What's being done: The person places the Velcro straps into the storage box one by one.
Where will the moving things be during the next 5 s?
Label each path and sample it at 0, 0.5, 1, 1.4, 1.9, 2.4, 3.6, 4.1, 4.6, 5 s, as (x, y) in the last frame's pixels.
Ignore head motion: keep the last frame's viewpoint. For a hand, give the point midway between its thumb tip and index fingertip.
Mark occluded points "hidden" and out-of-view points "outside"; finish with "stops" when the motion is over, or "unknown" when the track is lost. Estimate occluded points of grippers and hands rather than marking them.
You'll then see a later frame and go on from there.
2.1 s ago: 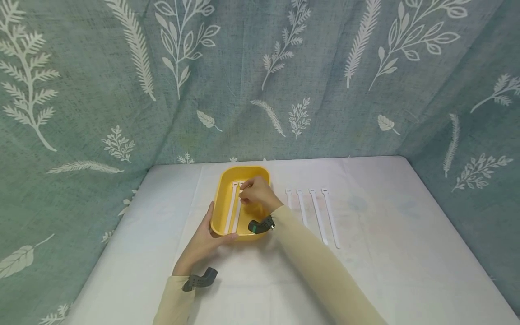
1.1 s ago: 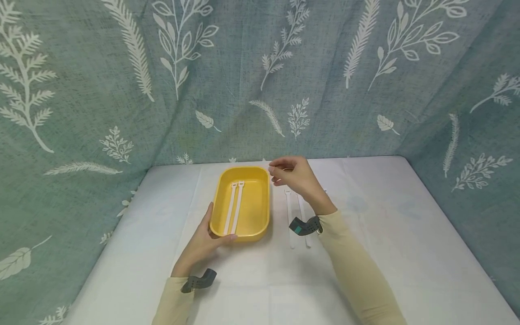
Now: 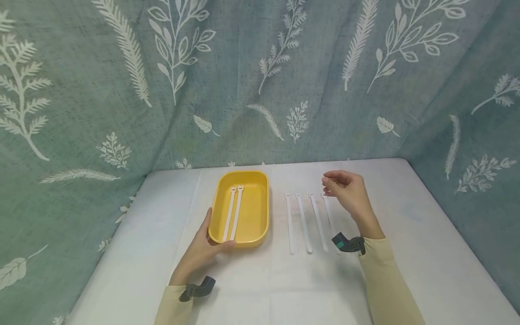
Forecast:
white Velcro strap: (331, 221) (331, 221) (331, 221) (331, 221) (331, 221) (331, 221) (329, 222) (329, 222) (329, 217) (329, 210)
right hand: (313, 177) (325, 180) (324, 188) (324, 196) (322, 203) (320, 210) (319, 216) (320, 217) (321, 209) (321, 202)

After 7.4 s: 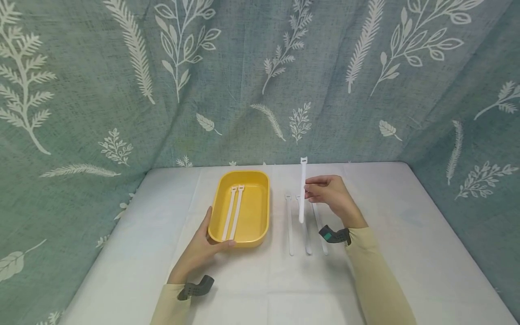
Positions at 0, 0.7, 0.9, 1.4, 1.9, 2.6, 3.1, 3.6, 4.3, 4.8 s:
white Velcro strap: (302, 190) (288, 188) (281, 187) (268, 189) (258, 191) (248, 198) (245, 200) (242, 203) (241, 208) (242, 210)
right hand: (296, 185) (281, 183) (274, 182) (260, 183) (250, 186) (241, 193) (237, 195) (236, 196) (239, 206) (239, 207)

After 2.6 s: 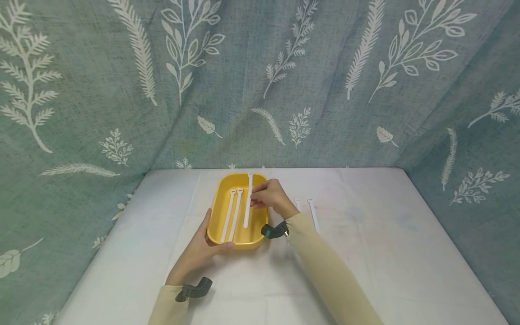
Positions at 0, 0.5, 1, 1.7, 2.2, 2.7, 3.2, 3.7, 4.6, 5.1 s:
white Velcro strap: (248, 200) (245, 202) (242, 205) (241, 210) (242, 212) stops
right hand: (242, 195) (237, 197) (236, 199) (239, 208) (239, 209) (237, 209) (238, 209) (237, 210) (240, 189) (263, 182)

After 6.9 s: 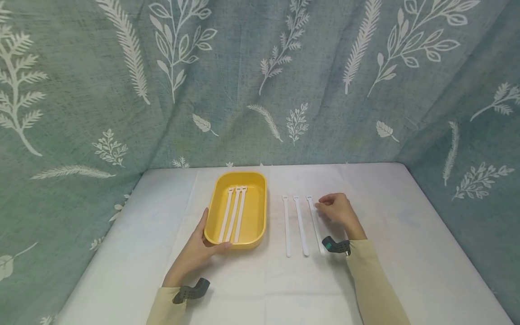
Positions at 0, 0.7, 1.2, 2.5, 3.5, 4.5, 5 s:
white Velcro strap: (315, 225) (315, 225) (313, 224) (312, 225) (308, 220) (289, 207) (273, 198)
right hand: (308, 203) (305, 213) (303, 215) (301, 211) (298, 205) (282, 194) (266, 186)

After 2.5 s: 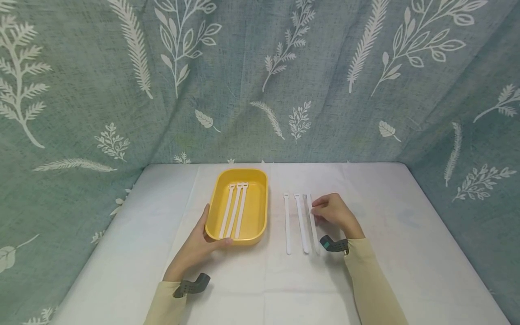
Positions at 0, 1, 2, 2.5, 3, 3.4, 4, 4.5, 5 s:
white Velcro strap: (313, 223) (309, 218) (291, 205) (276, 196) (262, 192) (253, 190) (242, 191) (234, 195) (231, 200)
right hand: (302, 209) (299, 203) (284, 191) (268, 184) (255, 180) (246, 179) (234, 180) (227, 185) (224, 191)

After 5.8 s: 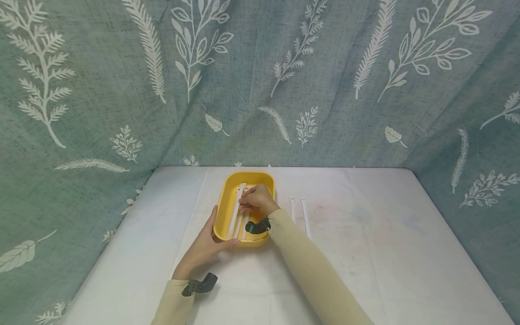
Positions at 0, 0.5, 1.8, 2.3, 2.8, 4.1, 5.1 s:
right hand: (230, 199) (231, 203) (232, 207) (232, 206) (231, 194) (288, 185) (304, 192)

